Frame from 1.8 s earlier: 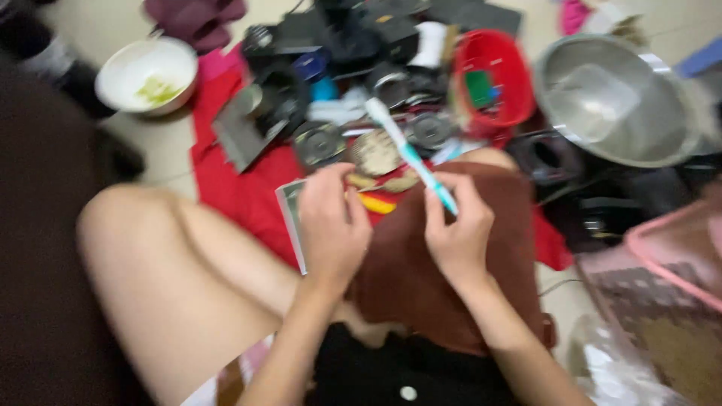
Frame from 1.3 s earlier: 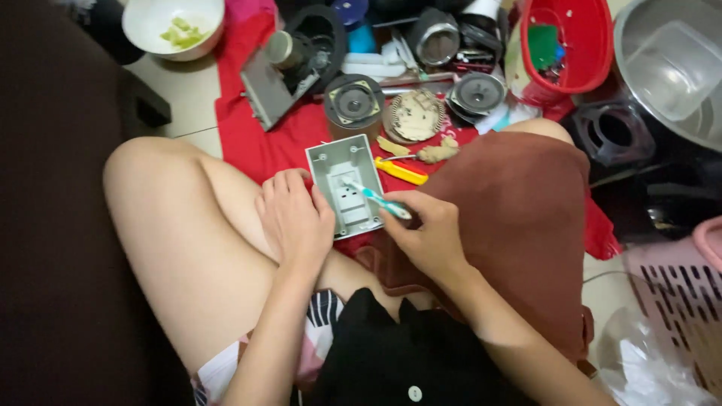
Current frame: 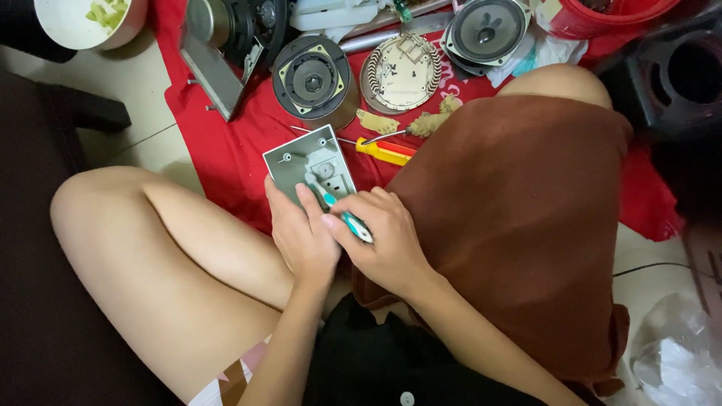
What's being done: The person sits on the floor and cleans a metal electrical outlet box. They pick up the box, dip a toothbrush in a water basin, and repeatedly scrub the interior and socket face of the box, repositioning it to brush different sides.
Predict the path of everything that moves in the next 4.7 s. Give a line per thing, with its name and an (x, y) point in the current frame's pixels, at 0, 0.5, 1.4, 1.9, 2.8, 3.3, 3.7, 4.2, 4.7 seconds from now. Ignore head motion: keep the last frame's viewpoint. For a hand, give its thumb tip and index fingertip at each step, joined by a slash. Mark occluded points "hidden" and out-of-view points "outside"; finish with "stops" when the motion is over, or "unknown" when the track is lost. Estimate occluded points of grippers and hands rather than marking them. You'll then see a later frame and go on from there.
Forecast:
grey electrical outlet box: (311, 174) (313, 178) (320, 182) (331, 176) (339, 172) (340, 174) (333, 174) (344, 171) (345, 172)
teal and white toothbrush: (338, 208) (348, 218) (352, 229) (356, 229) (360, 219) (353, 226) (350, 215) (363, 213) (368, 199)
left hand: (298, 189)/(274, 175) (299, 189)/(275, 175) (306, 187)/(282, 174) (321, 190)/(291, 174) (326, 189)/(299, 170) (325, 188)/(301, 168) (321, 190)/(293, 171) (333, 184)/(306, 166) (337, 186)/(308, 167)
right hand: (325, 218)/(331, 216) (332, 207)/(345, 228) (338, 218)/(356, 242) (346, 236)/(349, 231) (357, 224)/(352, 218) (351, 231)/(347, 222) (352, 223)/(351, 209) (361, 218)/(360, 205) (369, 200)/(366, 193)

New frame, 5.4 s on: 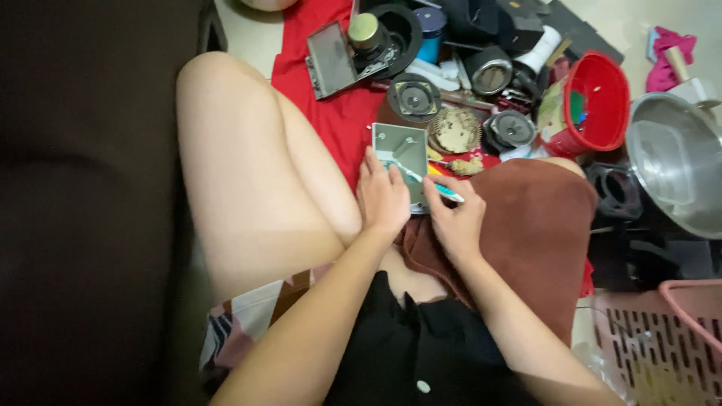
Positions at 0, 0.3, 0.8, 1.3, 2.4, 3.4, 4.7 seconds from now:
teal and white toothbrush: (426, 183) (425, 183) (424, 179) (419, 196) (405, 202) (408, 212) (408, 206)
right hand: (427, 186)/(428, 178) (425, 185)/(428, 178) (422, 185)/(426, 175) (406, 196)/(404, 184) (387, 204)/(393, 205) (391, 209)/(397, 211) (391, 208)/(404, 215)

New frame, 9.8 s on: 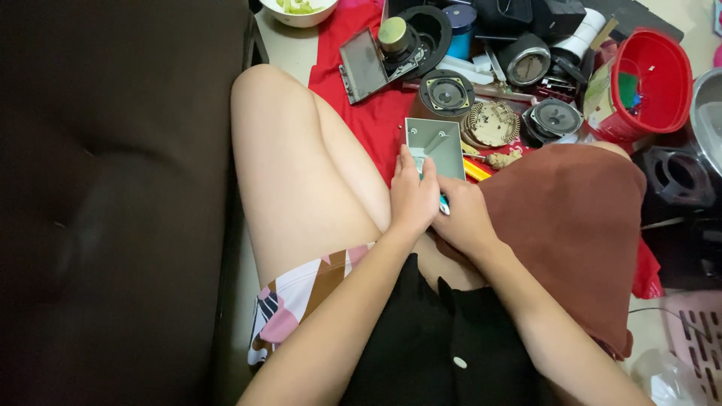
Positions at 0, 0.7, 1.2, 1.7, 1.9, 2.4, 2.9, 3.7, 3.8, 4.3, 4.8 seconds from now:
right hand: (423, 203)/(431, 201) (426, 208)/(435, 204) (426, 204)/(432, 203) (425, 202)/(438, 207) (423, 206)/(438, 208) (423, 209)/(440, 213) (423, 208)/(439, 211) (422, 202)/(439, 207) (423, 205)/(439, 209) (420, 204)/(433, 206) (424, 198)/(435, 200)

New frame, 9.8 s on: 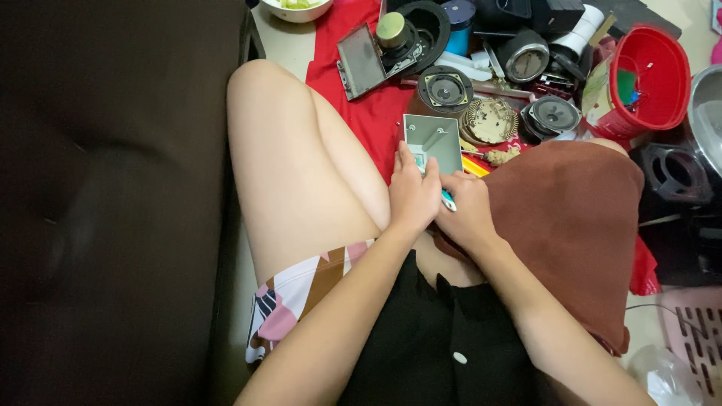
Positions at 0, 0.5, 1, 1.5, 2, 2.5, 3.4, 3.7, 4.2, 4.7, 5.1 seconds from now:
grey electrical outlet box: (433, 151) (432, 152) (432, 152) (427, 154) (422, 156) (426, 162) stops
teal and white toothbrush: (442, 193) (442, 193) (437, 191) (429, 186) (439, 175) (462, 170) (463, 183) (473, 178) (465, 181) stops
left hand: (432, 161)/(401, 145) (432, 162)/(401, 145) (424, 158)/(401, 147) (345, 128)/(360, 132) (388, 154)/(387, 152) (448, 224)/(406, 182) (439, 217)/(423, 205) (439, 217)/(424, 204) (438, 218)/(423, 196) (437, 219)/(423, 203) (437, 219)/(423, 203)
right hand: (424, 191)/(440, 200) (425, 190)/(443, 202) (426, 190)/(428, 195) (419, 184)/(420, 195) (429, 173)/(426, 173) (457, 164)/(453, 166) (453, 160)/(449, 187) (468, 157)/(458, 183) (452, 160)/(444, 184) (448, 160)/(440, 184) (444, 164)/(440, 186)

